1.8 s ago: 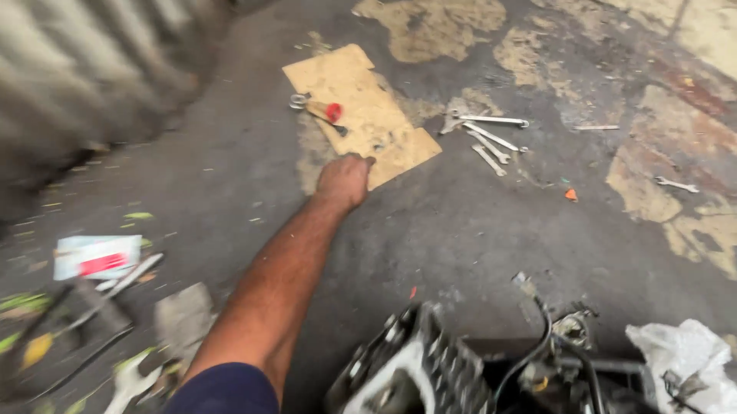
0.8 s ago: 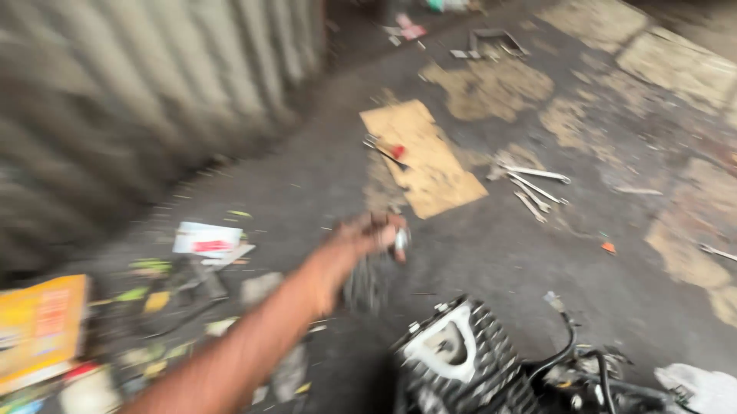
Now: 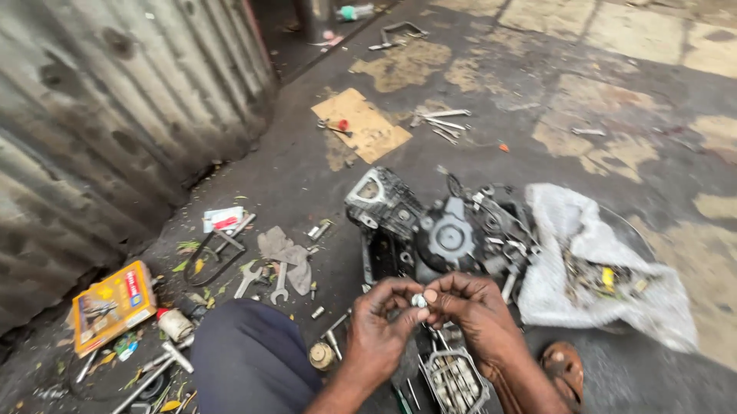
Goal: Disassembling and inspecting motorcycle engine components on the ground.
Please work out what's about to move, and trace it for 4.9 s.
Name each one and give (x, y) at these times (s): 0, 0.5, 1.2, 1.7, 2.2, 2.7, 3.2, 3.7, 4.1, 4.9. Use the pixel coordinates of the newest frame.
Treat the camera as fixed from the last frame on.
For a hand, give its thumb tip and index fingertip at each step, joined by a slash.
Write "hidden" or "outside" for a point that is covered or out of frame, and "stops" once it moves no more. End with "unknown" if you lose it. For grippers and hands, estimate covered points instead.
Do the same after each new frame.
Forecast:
short silver bolt: (419, 300) (479, 334) (443, 345) (422, 362) (430, 332) (422, 342) (417, 342) (422, 356) (421, 357) (424, 347)
left hand: (426, 312)/(424, 291) (480, 342)/(479, 326) (434, 343)/(437, 331) (398, 335)/(400, 331) (423, 336)/(425, 323) (417, 341)/(417, 338) (410, 342)/(415, 334) (413, 356)/(421, 345) (418, 363)/(409, 359) (406, 376)/(395, 365)
right hand: (427, 296)/(425, 296) (588, 319)/(591, 319) (451, 344)/(446, 340) (429, 357)/(423, 354) (436, 335)/(427, 326) (430, 340)/(422, 336) (423, 344)/(420, 333) (421, 356)/(421, 349) (424, 353)/(418, 349) (431, 345)/(426, 339)

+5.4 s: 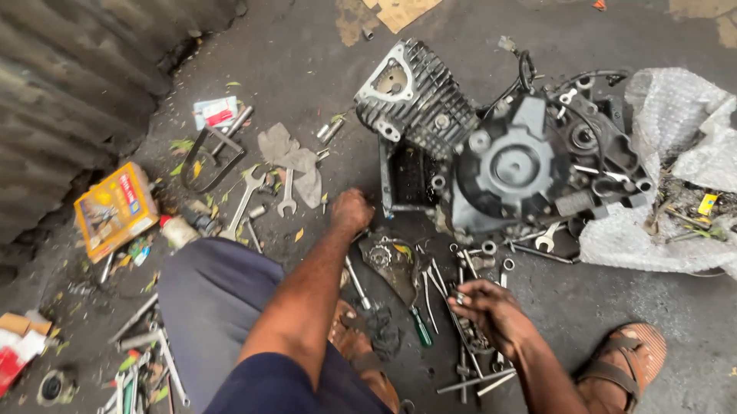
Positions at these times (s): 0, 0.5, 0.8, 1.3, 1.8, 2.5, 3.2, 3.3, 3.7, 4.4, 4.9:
short silver bolt: (461, 299) (490, 288) hidden hidden hidden hidden hidden hidden hidden hidden hidden
small blue and white sealant tube: (387, 205) (387, 205) (335, 196) (380, 272) (408, 285) (418, 282) (426, 273) (432, 277) (451, 294) (466, 302) (473, 304)
left hand: (371, 208)/(367, 194) (360, 195)/(358, 192) (324, 193)/(315, 181) (364, 264)/(359, 247) (393, 273)/(393, 265) (411, 282)/(414, 281) (417, 276)/(420, 272) (425, 278)/(429, 272) (439, 293)/(431, 281) (457, 307)/(464, 300) (469, 308)/(470, 309)
right hand: (468, 299)/(462, 291) (497, 282)/(494, 274) (456, 282)/(451, 279) (387, 275)/(387, 285) (427, 284)/(422, 294) (436, 285)/(429, 291) (501, 273)/(494, 261) (528, 264)/(520, 266) (572, 278)/(560, 271) (479, 315)/(476, 305) (481, 310)/(476, 305)

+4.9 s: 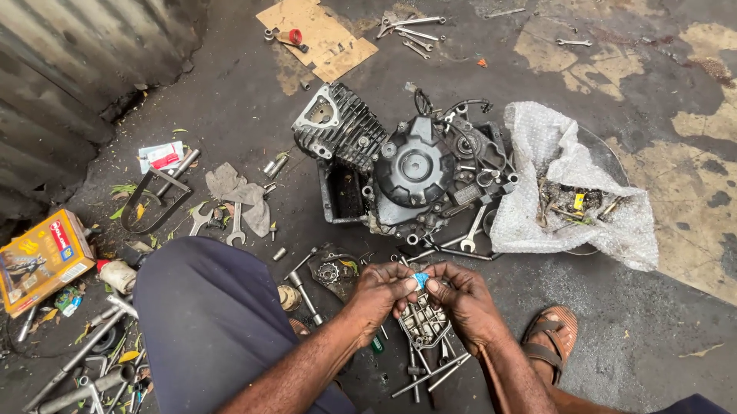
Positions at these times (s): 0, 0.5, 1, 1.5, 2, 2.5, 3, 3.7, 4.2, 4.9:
small blue and white sealant tube: (419, 281) (422, 285) (424, 272) (425, 270) (425, 278) (422, 273) (428, 273) (427, 272) (429, 257) (430, 268)
left hand: (416, 282)/(417, 284) (419, 285)/(418, 287) (408, 268)/(416, 272) (414, 274)/(415, 276) (422, 278)/(422, 277) (417, 281)/(420, 278) (422, 280)/(422, 279) (421, 286)/(410, 267) (425, 279)/(422, 281) (427, 285)/(419, 295)
right hand: (425, 281)/(421, 279) (424, 288)/(423, 284) (436, 280)/(432, 273) (429, 279)/(428, 269) (431, 276)/(426, 272) (433, 275)/(425, 266) (424, 283)/(426, 265) (439, 274)/(446, 259) (430, 281)/(428, 283) (429, 283)/(428, 278)

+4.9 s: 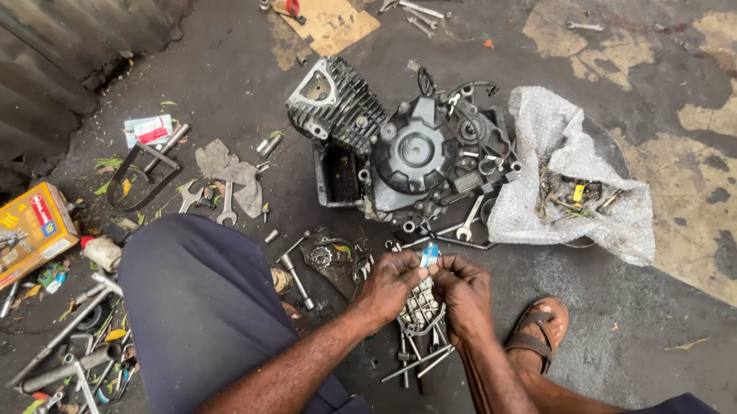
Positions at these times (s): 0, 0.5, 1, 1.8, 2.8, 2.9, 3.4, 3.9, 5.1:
small blue and white sealant tube: (430, 256) (426, 268) (435, 292) (423, 291) (420, 316) (417, 315) (419, 308) (402, 302) (403, 284)
left hand: (426, 274)/(418, 284) (420, 272)/(426, 272) (433, 292)/(434, 300) (413, 291)/(417, 299) (408, 308)/(411, 312) (410, 308)/(408, 310) (411, 305)/(402, 311) (401, 301)/(395, 309) (435, 301)/(442, 288)
right hand: (429, 272)/(428, 267) (442, 269)/(445, 250) (446, 281)/(436, 278) (439, 295)/(431, 281) (427, 320)/(421, 311) (427, 320)/(422, 316) (432, 316)/(424, 297) (423, 329)/(400, 295) (501, 257)/(450, 256)

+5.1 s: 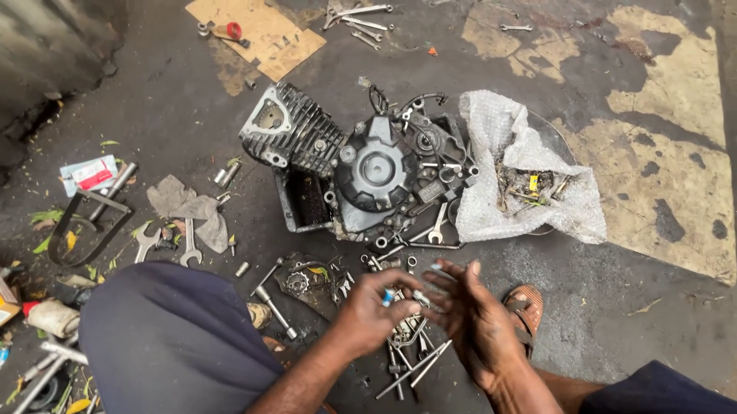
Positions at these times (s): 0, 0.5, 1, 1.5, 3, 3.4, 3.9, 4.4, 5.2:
short silver bolt: (420, 298) (422, 290) (424, 289) (422, 291) (405, 284) (407, 279) (413, 281) (409, 274) (407, 275)
small blue and white sealant tube: (388, 298) (382, 292) (384, 289) (387, 313) (378, 308) (374, 284) (388, 302) (379, 293) (371, 282)
left hand: (421, 311)/(426, 297) (423, 307)/(415, 289) (417, 295)/(413, 287) (410, 285)/(412, 290) (394, 289)/(399, 278) (401, 288)/(396, 274) (397, 285)/(403, 272) (396, 283)/(400, 273) (391, 287)/(393, 276)
right hand: (478, 260)/(429, 264) (471, 283)/(427, 283) (440, 299)/(425, 285) (437, 322)/(423, 286) (423, 336)/(415, 280) (416, 352)/(415, 283) (482, 327)/(417, 291) (446, 329)/(428, 272) (430, 333)/(420, 286)

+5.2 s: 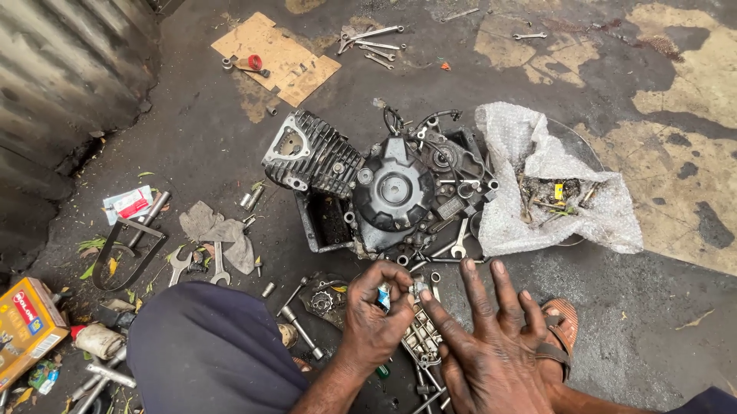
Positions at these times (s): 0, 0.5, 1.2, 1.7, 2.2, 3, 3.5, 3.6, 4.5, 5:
short silver bolt: (419, 289) (430, 307) (421, 285) (428, 293) (436, 265) (438, 261) stops
small blue and white sealant tube: (383, 297) (399, 301) (396, 316) (405, 329) (384, 320) (392, 327) stops
left hand: (404, 301)/(405, 291) (418, 312)/(417, 298) (411, 290)/(408, 281) (420, 303)/(420, 297) (408, 320)/(400, 320) (416, 325)/(408, 327) stops
right hand: (446, 348)/(432, 300) (482, 332)/(436, 297) (437, 324)/(437, 284) (429, 305)/(428, 291) (437, 272)/(439, 259) (441, 269)/(447, 262) (442, 267)/(445, 263) (443, 266)/(446, 263) (449, 260)/(438, 269) (443, 267)/(447, 258)

